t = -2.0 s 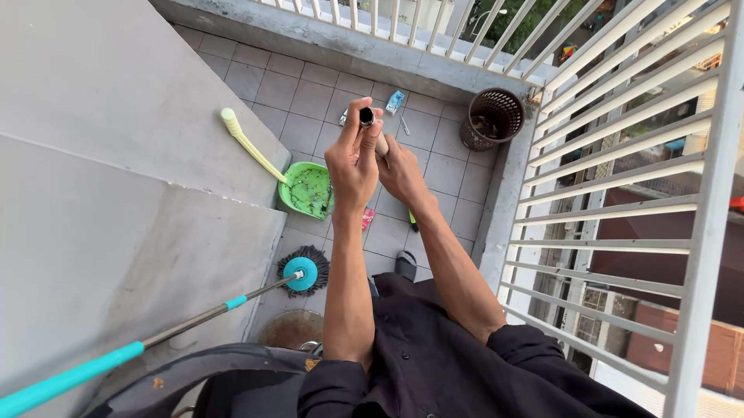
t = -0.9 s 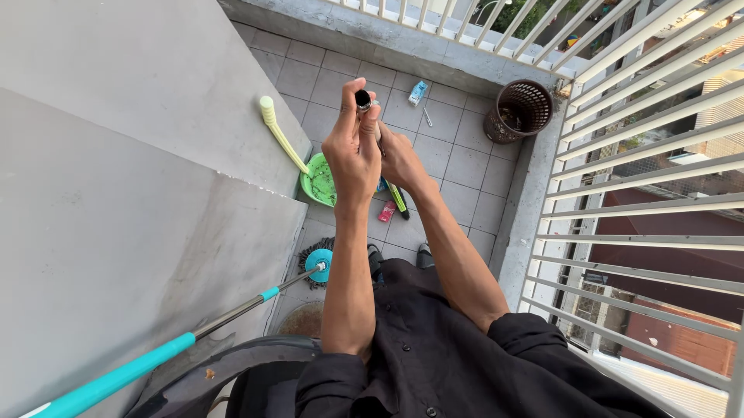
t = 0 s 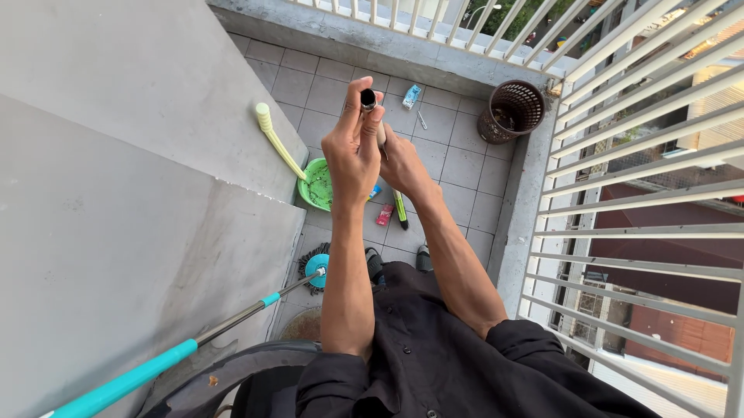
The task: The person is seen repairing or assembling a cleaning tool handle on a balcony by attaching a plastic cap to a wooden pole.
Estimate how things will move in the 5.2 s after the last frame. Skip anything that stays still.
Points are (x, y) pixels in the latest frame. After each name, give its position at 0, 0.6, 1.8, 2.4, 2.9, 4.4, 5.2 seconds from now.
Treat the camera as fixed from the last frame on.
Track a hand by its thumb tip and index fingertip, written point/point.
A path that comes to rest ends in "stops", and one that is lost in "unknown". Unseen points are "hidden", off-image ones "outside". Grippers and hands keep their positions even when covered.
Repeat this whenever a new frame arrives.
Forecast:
broom with beige pole and green head: (381, 137) (408, 137) (368, 129) (344, 126) (341, 125) (377, 106) (332, 117)
left hand: (378, 108)/(367, 80) (410, 108)/(409, 79) (365, 97)/(361, 64) (333, 93)/(330, 63) (333, 91)/(330, 60) (378, 66)/(377, 37) (323, 77)/(319, 49)
right hand: (368, 145)/(374, 138) (397, 148)/(407, 143) (366, 141)/(367, 137) (336, 140)/(344, 130) (328, 139)/(339, 124) (370, 121)/(375, 111) (327, 129)/(338, 127)

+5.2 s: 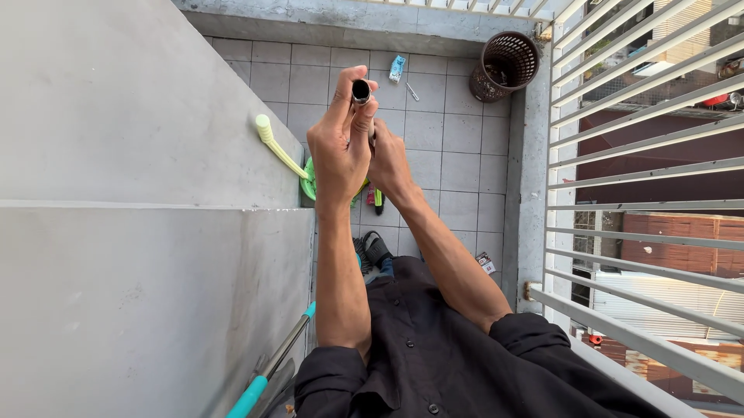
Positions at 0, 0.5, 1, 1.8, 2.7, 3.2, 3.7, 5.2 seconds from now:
left hand: (373, 101)/(362, 70) (370, 104)/(358, 73) (367, 106)/(356, 75) (372, 111)/(364, 80) (368, 113)/(360, 79) (364, 114)/(353, 80) (372, 116)/(361, 80) (355, 104)/(343, 70)
right hand: (355, 141)/(366, 136) (343, 149)/(351, 121) (342, 149)/(348, 123) (360, 142)/(368, 140) (346, 150)/(359, 133) (336, 149)/(345, 136) (337, 148)/(346, 140) (346, 143)/(354, 133)

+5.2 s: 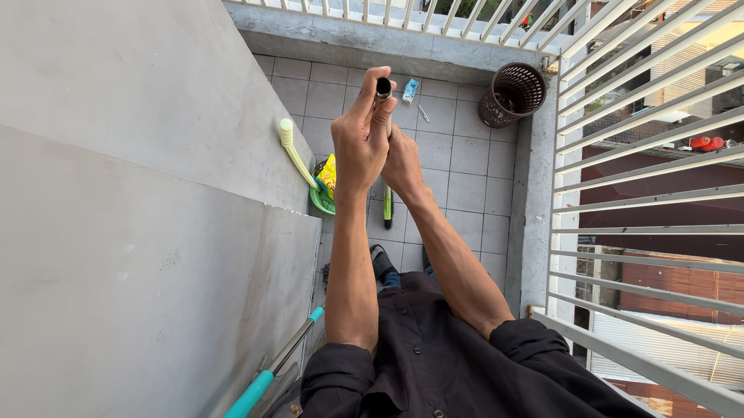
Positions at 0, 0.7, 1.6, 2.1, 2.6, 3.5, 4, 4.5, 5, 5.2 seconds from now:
broom with beige pole and green head: (387, 125) (391, 119) (393, 125) (400, 131) (393, 130) (383, 118) (388, 132) (422, 128) (456, 155) (462, 174)
left hand: (392, 98)/(385, 68) (404, 99)/(396, 66) (403, 96)/(395, 63) (405, 102)/(398, 73) (401, 101)/(394, 69) (397, 95)/(387, 60) (403, 86)/(386, 51) (432, 99)/(403, 75) (460, 121)/(437, 102) (466, 141)/(441, 128)
right hand: (370, 144)/(379, 136) (364, 143)/(371, 136) (372, 140)/(382, 133) (387, 141)/(395, 140) (378, 140)/(387, 138) (355, 141)/(364, 118) (369, 135)/(371, 118) (403, 133)/(401, 124) (441, 146)/(432, 134) (439, 160)/(429, 147)

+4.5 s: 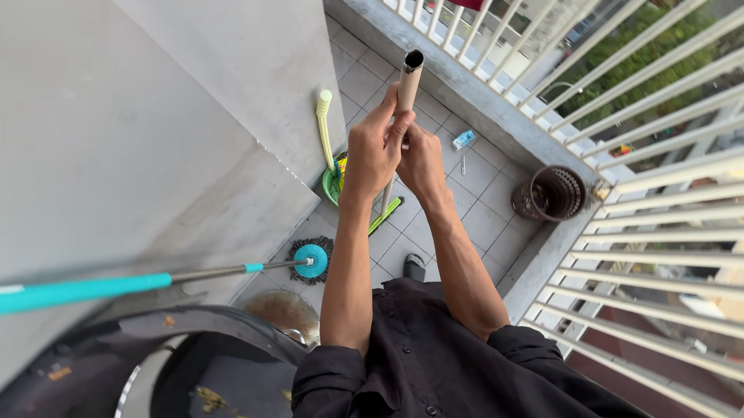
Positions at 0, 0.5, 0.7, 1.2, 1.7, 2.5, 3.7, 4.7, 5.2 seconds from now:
broom with beige pole and green head: (400, 139) (399, 170) (394, 184) (362, 216) (329, 252) (291, 260) (244, 227) (227, 213) (218, 211)
left hand: (412, 114)/(400, 80) (421, 144)/(410, 116) (414, 162)/(398, 138) (362, 216)/(348, 199) (315, 265)/(298, 250) (264, 274)/(244, 262) (188, 214)/(172, 201) (165, 197)/(147, 183) (173, 224)/(148, 215)
right hand: (388, 138)/(391, 130) (406, 163)/(403, 149) (397, 173)/(393, 157) (356, 217)/(345, 202) (318, 259)/(305, 246) (269, 271)/(262, 263) (195, 215)/(179, 203) (170, 196)/(159, 185) (194, 199)/(180, 177)

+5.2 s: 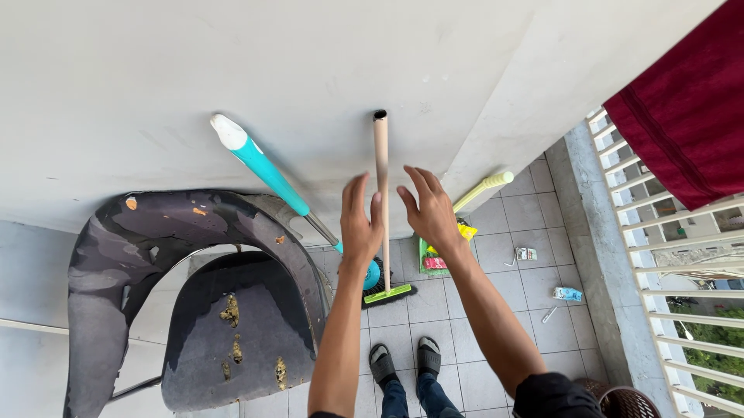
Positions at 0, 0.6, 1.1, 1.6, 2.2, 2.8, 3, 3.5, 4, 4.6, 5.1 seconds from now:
green long-handled dustpan: (442, 246) (442, 246) (442, 246) (442, 246) (442, 246) (442, 246) (442, 246) (489, 201) (493, 203) (532, 225) (563, 264)
left hand: (377, 193)/(368, 174) (434, 295)/(433, 277) (476, 312)/(476, 292) (548, 267)/(542, 250) (556, 222)/(548, 204) (516, 188)/(508, 173) (507, 186)/(500, 171) (501, 187)/(495, 172) (504, 190)/(500, 174) (529, 195)/(525, 182) (560, 225)/(559, 211)
right hand: (401, 188)/(406, 166) (462, 295)/(477, 264) (508, 308)/(529, 278) (583, 264)/(596, 233) (579, 219)/(587, 191) (528, 183)/(541, 155) (517, 179)/(531, 152) (504, 178)/(508, 161) (505, 181)/(507, 168) (530, 195)/(530, 179) (569, 224)/(564, 208)

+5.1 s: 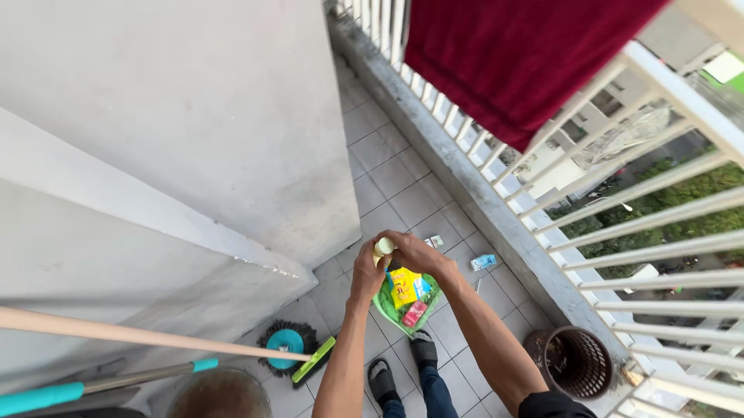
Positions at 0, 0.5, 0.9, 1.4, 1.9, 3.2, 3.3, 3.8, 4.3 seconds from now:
green long-handled dustpan: (403, 296) (438, 351) (506, 374) (586, 396) (633, 402) (716, 357) (715, 356) (698, 374) (689, 410)
left hand: (388, 253)/(381, 239) (424, 293)/(420, 276) (487, 317)/(481, 302) (583, 344)/(581, 312) (638, 363)/(648, 330) (667, 367)/(701, 358) (666, 366)/(704, 361) (672, 381)/(714, 382) outside/(707, 413)
right hand: (389, 253)/(376, 240) (426, 299)/(422, 273) (484, 319)/(495, 299) (581, 329)/(595, 309) (656, 356)/(675, 333) (739, 367)/(743, 354) outside/(730, 362) (664, 382)/(652, 372) (623, 390)/(623, 387)

